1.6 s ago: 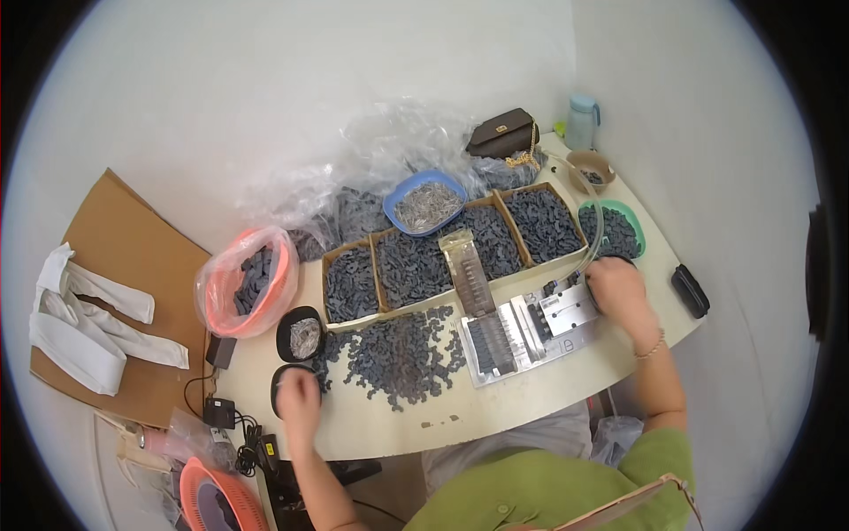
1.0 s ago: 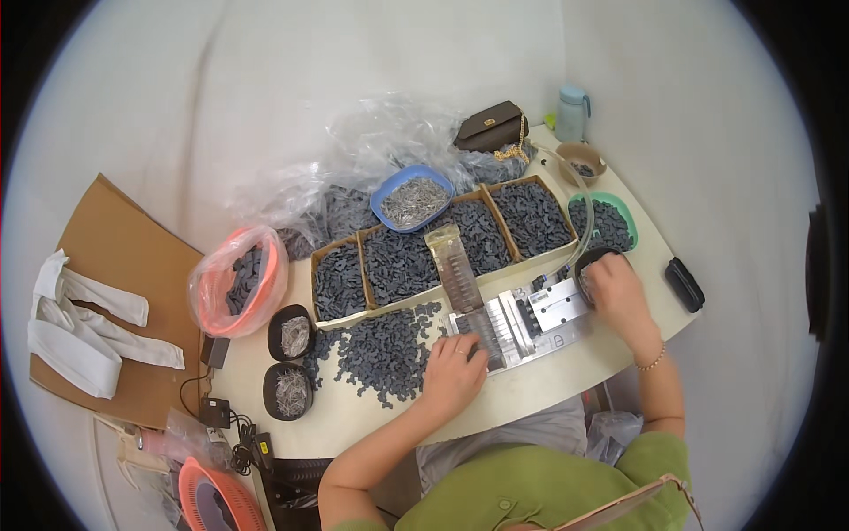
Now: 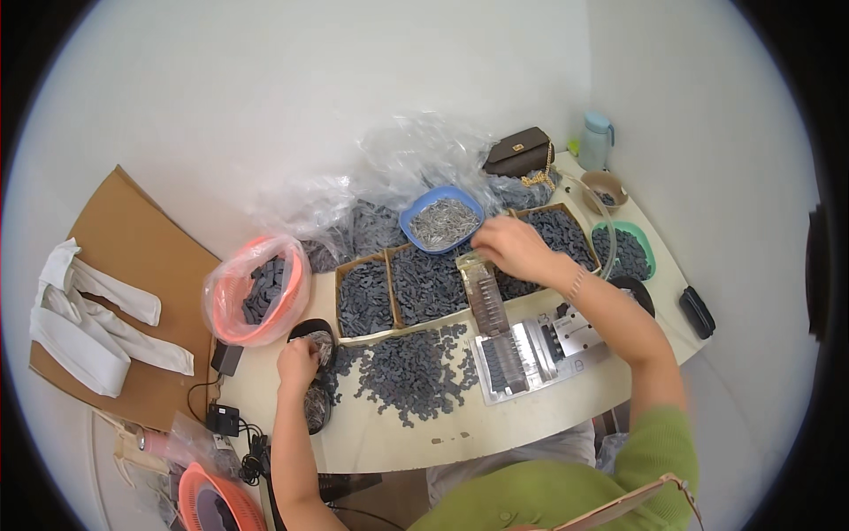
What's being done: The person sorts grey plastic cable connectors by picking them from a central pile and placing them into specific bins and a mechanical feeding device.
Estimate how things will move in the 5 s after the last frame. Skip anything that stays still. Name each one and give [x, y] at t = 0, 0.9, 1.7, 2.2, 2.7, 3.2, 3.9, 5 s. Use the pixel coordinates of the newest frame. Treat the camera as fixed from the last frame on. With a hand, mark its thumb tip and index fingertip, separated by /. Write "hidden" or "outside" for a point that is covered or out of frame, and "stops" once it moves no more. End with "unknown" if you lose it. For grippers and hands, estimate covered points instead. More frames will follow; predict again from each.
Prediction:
left hand: [315, 356]/[314, 353] [498, 373]/[497, 372] [493, 385]/[484, 354] [504, 379]/[490, 345] [505, 391]/[501, 362] [496, 367]/[492, 340] [494, 385]/[499, 360] [486, 389]/[493, 374]
right hand: [482, 252]/[480, 247] [442, 231]/[442, 229] [500, 361]/[497, 349] [517, 366]/[507, 348] [521, 361]/[505, 342] [524, 361]/[508, 343] [530, 376]/[513, 357] [509, 366]/[507, 357]

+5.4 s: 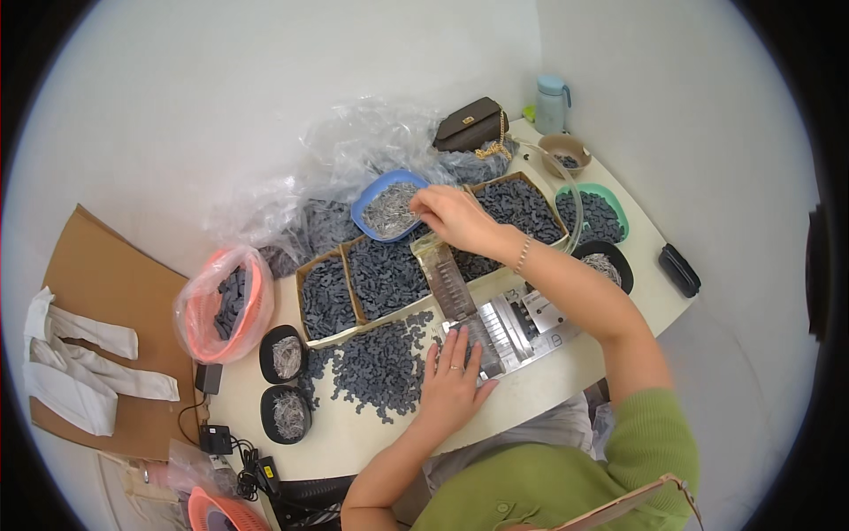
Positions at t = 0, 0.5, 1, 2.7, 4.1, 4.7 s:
hinged metal jig lid: [443, 277] [452, 300] [476, 343] [444, 275] stops
left hand: [492, 382]/[478, 347] [427, 354]/[410, 324] [423, 354]/[414, 332] [342, 288]/[340, 286] [473, 396]/[480, 378] [388, 299]/[389, 293]
right hand: [419, 219]/[418, 208] [451, 295]/[453, 277] [496, 419]/[483, 399] [501, 256]/[497, 249] [488, 358]/[482, 351] [495, 379]/[489, 373]

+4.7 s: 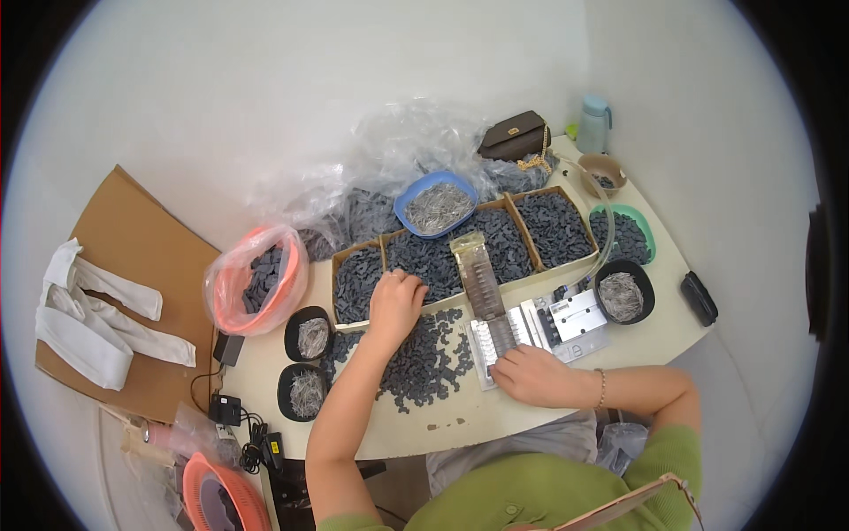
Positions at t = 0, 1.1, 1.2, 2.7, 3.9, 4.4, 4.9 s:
left hand: [421, 293]/[422, 287] [478, 392]/[495, 368] [478, 394]/[494, 371] [481, 357]/[488, 345] [434, 342]/[435, 334] [443, 345]/[447, 334] [433, 342]/[431, 336]
right hand: [513, 383]/[509, 376] [498, 351]/[497, 343] [499, 354]/[498, 345] [509, 365]/[500, 356] [503, 344]/[496, 337] [504, 355]/[494, 344] [478, 339]/[477, 329]

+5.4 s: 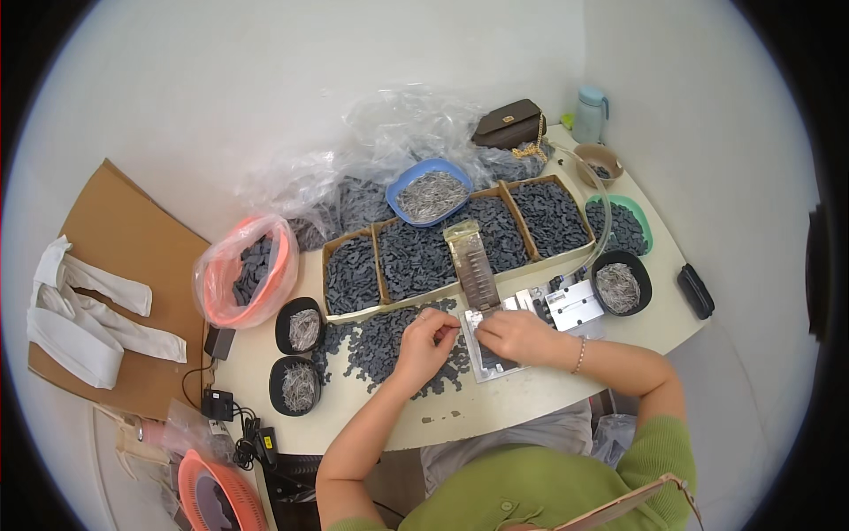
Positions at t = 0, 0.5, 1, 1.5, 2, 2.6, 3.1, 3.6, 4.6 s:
left hand: [454, 330]/[455, 324] [473, 347]/[480, 328] [461, 357]/[463, 333] [291, 383]/[287, 378] [295, 378]/[289, 375] [282, 377]/[278, 379] [492, 360]/[492, 355] [495, 374]/[501, 358] outside
right hand: [494, 342]/[487, 333] [570, 277]/[560, 267] [617, 223]/[617, 218] [491, 322]/[490, 317] [548, 355]/[545, 350] unknown

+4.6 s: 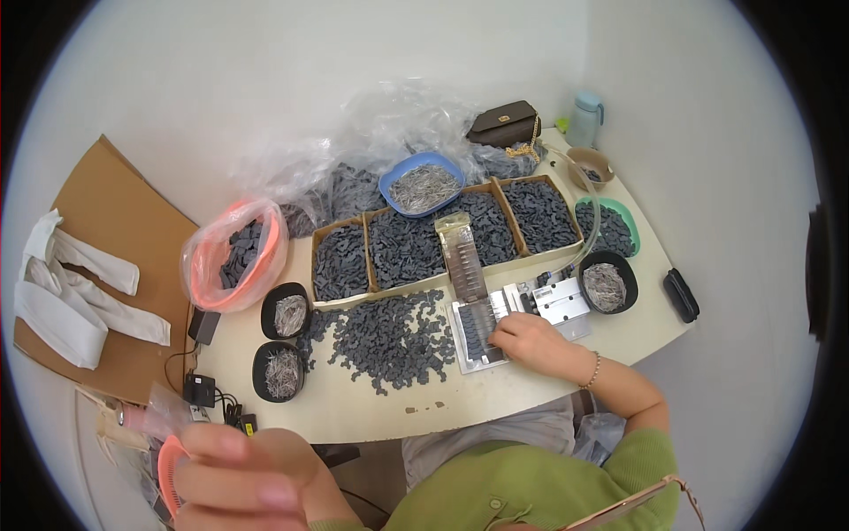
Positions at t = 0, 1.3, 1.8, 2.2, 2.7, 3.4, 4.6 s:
left hand: outside [289, 317]/[288, 314] [427, 338]/[435, 330] [477, 355]/[487, 340] [458, 344]/[456, 313] [482, 348]/[470, 305] [479, 371]/[469, 331]
right hand: [505, 347]/[500, 341] [421, 204]/[419, 201] [430, 201]/[426, 200] [440, 184]/[444, 181] [484, 319]/[483, 313] [496, 330]/[487, 313] [507, 350]/[491, 335]

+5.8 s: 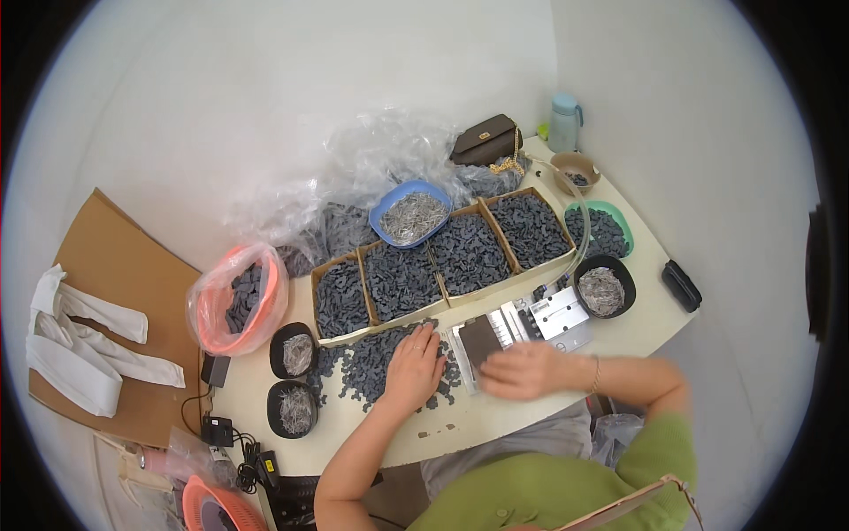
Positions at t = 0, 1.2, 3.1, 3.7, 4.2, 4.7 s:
hinged metal jig lid: [480, 341] [454, 282] stops
left hand: [441, 359]/[436, 333] [475, 390]/[478, 372] [474, 392]/[479, 376] [411, 313]/[412, 307] [414, 292]/[414, 283] [477, 384]/[479, 367]
right hand: [495, 379]/[486, 370] [489, 248]/[477, 229] [489, 347]/[476, 333] [496, 389]/[483, 372] [491, 263]/[486, 258] [483, 336]/[480, 329]

